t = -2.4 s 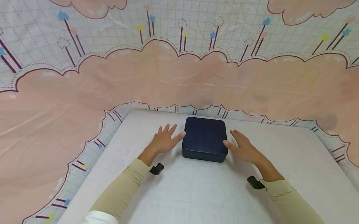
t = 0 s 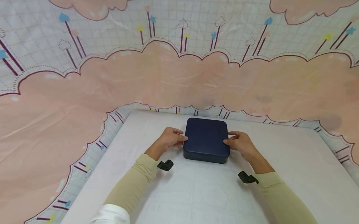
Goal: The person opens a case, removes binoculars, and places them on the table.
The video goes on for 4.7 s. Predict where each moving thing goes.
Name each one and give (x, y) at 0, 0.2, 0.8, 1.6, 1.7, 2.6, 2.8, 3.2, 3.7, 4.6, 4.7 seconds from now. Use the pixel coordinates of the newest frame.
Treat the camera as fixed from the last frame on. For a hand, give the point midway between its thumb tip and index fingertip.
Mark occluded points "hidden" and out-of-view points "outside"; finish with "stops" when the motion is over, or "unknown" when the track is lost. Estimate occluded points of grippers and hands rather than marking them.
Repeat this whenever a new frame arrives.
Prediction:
dark blue square case lid: (207, 137) (207, 137) (206, 136) (207, 135) (207, 134) (204, 130) (201, 129) (197, 129) (189, 127) (180, 128) (179, 128)
left hand: (182, 136) (182, 136) (183, 138) (183, 137) (183, 136) (179, 132) (176, 131) (171, 130) (165, 129) (155, 130) (154, 130)
right hand: (222, 137) (221, 137) (221, 139) (221, 139) (222, 139) (219, 134) (218, 133) (214, 132) (208, 132) (199, 132) (198, 132)

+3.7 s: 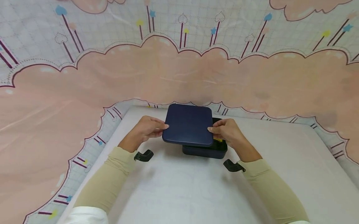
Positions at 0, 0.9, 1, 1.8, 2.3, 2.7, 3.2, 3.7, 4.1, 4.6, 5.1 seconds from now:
dark blue square case lid: (188, 124) (179, 124) (178, 124) (168, 125) (162, 126) (158, 126) (154, 128) (150, 128) (147, 130) (144, 132) (141, 135)
left hand: (164, 126) (154, 127) (153, 127) (143, 127) (137, 128) (132, 129) (128, 130) (125, 130) (122, 131) (120, 134) (118, 137)
right hand: (207, 128) (198, 128) (197, 129) (187, 128) (182, 130) (178, 130) (174, 131) (169, 131) (165, 133) (162, 136) (159, 140)

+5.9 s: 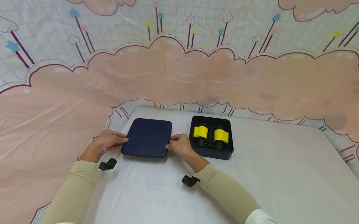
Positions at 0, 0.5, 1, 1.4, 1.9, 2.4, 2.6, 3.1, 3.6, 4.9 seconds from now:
left hand: (126, 139) (125, 140) (124, 141) (123, 142) (124, 143) (127, 137) (131, 135) (146, 132) (162, 129) (183, 133)
right hand: (164, 143) (164, 144) (163, 146) (162, 147) (163, 147) (162, 144) (164, 142) (176, 138) (188, 135) (207, 133)

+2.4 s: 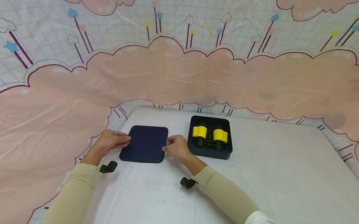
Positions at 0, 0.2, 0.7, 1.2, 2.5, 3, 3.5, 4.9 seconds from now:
left hand: (126, 137) (130, 135) (145, 132) (162, 129) (183, 133) (185, 136) stops
right hand: (161, 144) (164, 142) (175, 138) (187, 135) (206, 133) (205, 136) (204, 138) (203, 138)

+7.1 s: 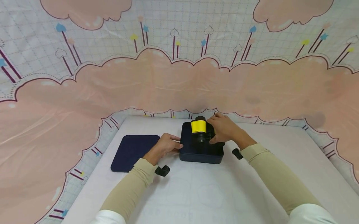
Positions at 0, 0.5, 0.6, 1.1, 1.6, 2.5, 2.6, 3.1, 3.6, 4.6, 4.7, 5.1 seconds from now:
yellow and black binoculars: (209, 129) (216, 129) (217, 129) (224, 129) (231, 129) (238, 131) (239, 131) (242, 132) (246, 133) (252, 134) stops
right hand: (204, 132) (211, 132) (212, 131) (219, 131) (225, 131) (232, 133) (233, 133) (237, 134) (241, 135) (247, 137) stops

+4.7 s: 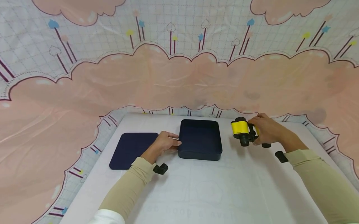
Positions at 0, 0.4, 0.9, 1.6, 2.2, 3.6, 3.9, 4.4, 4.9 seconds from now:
yellow and black binoculars: (251, 131) (251, 132) (252, 133) (252, 137) (251, 138) (250, 141) stops
right hand: (246, 133) (247, 134) (247, 135) (246, 139) (245, 140) (244, 143) stops

